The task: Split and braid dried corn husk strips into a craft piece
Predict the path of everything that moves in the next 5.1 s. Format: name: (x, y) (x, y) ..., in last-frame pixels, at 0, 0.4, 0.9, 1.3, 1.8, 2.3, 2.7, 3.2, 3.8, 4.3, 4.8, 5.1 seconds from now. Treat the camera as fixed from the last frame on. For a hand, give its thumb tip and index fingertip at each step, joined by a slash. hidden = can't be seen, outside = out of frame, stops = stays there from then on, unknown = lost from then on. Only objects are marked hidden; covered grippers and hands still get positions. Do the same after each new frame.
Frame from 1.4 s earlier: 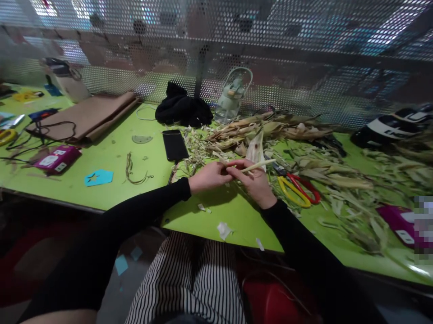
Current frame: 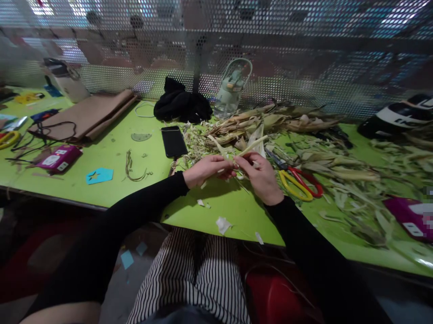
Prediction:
braided corn husk strips: (234, 162) (232, 157) (231, 155) (231, 157) (234, 154) (234, 159) (235, 162) (238, 163) (239, 170) (245, 173) (246, 178) (239, 162)
left hand: (235, 163)/(236, 169) (231, 154)/(237, 159) (228, 157)/(232, 153) (231, 157)/(231, 160) (232, 154)/(235, 153) (237, 158)/(233, 158) (228, 165)/(235, 163) (234, 172)/(233, 174) (235, 179)/(236, 180) (242, 181)/(229, 183) (243, 186)/(233, 190) (237, 161)/(239, 169)
right hand: (234, 156)/(237, 163) (243, 147)/(237, 157) (227, 163)/(233, 176) (229, 169)/(240, 182) (242, 154)/(238, 157) (234, 163)/(236, 175) (243, 151)/(241, 166) (245, 152)/(245, 169) (235, 160)/(239, 162) (242, 156)/(247, 159) (238, 159)/(242, 162) (251, 147)/(241, 153)

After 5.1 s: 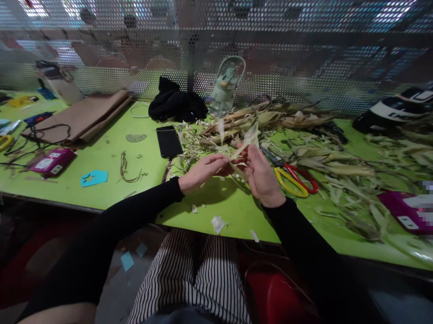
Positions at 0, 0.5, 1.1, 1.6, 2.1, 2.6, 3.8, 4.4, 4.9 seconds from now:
braided corn husk strips: (233, 160) (227, 157) (227, 161) (232, 164) (232, 166) (234, 163) (223, 158) (229, 166) (229, 165)
left hand: (231, 159)/(233, 167) (228, 157)/(226, 160) (227, 160)/(226, 167) (229, 163)/(233, 167) (236, 169)/(229, 175) (236, 163)/(234, 163) (223, 157)/(227, 154) (229, 178)/(229, 180) (235, 175)/(233, 177)
right hand: (244, 144)/(236, 151) (225, 159)/(230, 163) (222, 166)/(224, 158) (230, 154)/(233, 161) (229, 157)/(231, 163) (233, 153)/(237, 158) (220, 172)/(215, 173) (224, 165)/(222, 164) (228, 160)/(227, 161)

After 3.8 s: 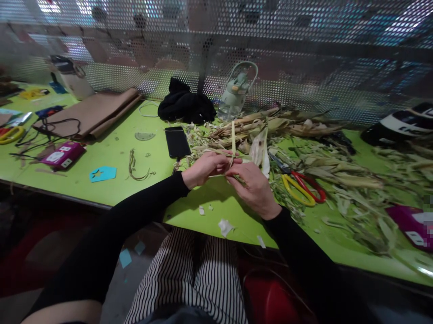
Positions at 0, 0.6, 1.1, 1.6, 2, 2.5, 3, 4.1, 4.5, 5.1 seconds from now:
braided corn husk strips: (232, 162) (237, 171) (237, 170) (234, 165) (236, 166) (228, 165) (241, 165) (236, 167) (236, 166) (233, 169)
left hand: (232, 161)/(236, 158) (237, 182)/(236, 185) (243, 180)/(241, 182) (230, 160)/(237, 165) (238, 164)/(238, 171) (231, 158)/(231, 162) (246, 171)/(241, 174) (240, 172)/(238, 173) (237, 169)/(237, 170) (230, 177)/(230, 178)
right hand: (228, 176)/(223, 176) (233, 169)/(231, 168) (237, 165)/(236, 165) (240, 160)/(240, 167) (240, 160)/(242, 170) (228, 174)/(223, 169) (243, 158)/(243, 159) (240, 165)/(238, 165) (238, 165)/(238, 169) (234, 169)/(235, 173)

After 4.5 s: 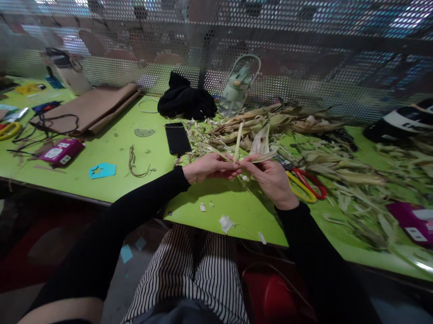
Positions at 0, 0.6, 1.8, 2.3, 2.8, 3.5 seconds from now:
braided corn husk strips: (237, 163) (234, 166) (237, 161) (240, 169) (236, 168) (236, 172)
left hand: (239, 166)/(239, 166) (232, 174)/(231, 174) (240, 165)/(240, 176) (241, 171)/(240, 179) (235, 172)/(233, 176) (233, 176)/(237, 177)
right hand: (240, 162)/(239, 165) (236, 165)/(237, 169) (238, 163)/(235, 161) (244, 161)/(238, 160) (238, 168)/(240, 172) (239, 173)/(240, 176)

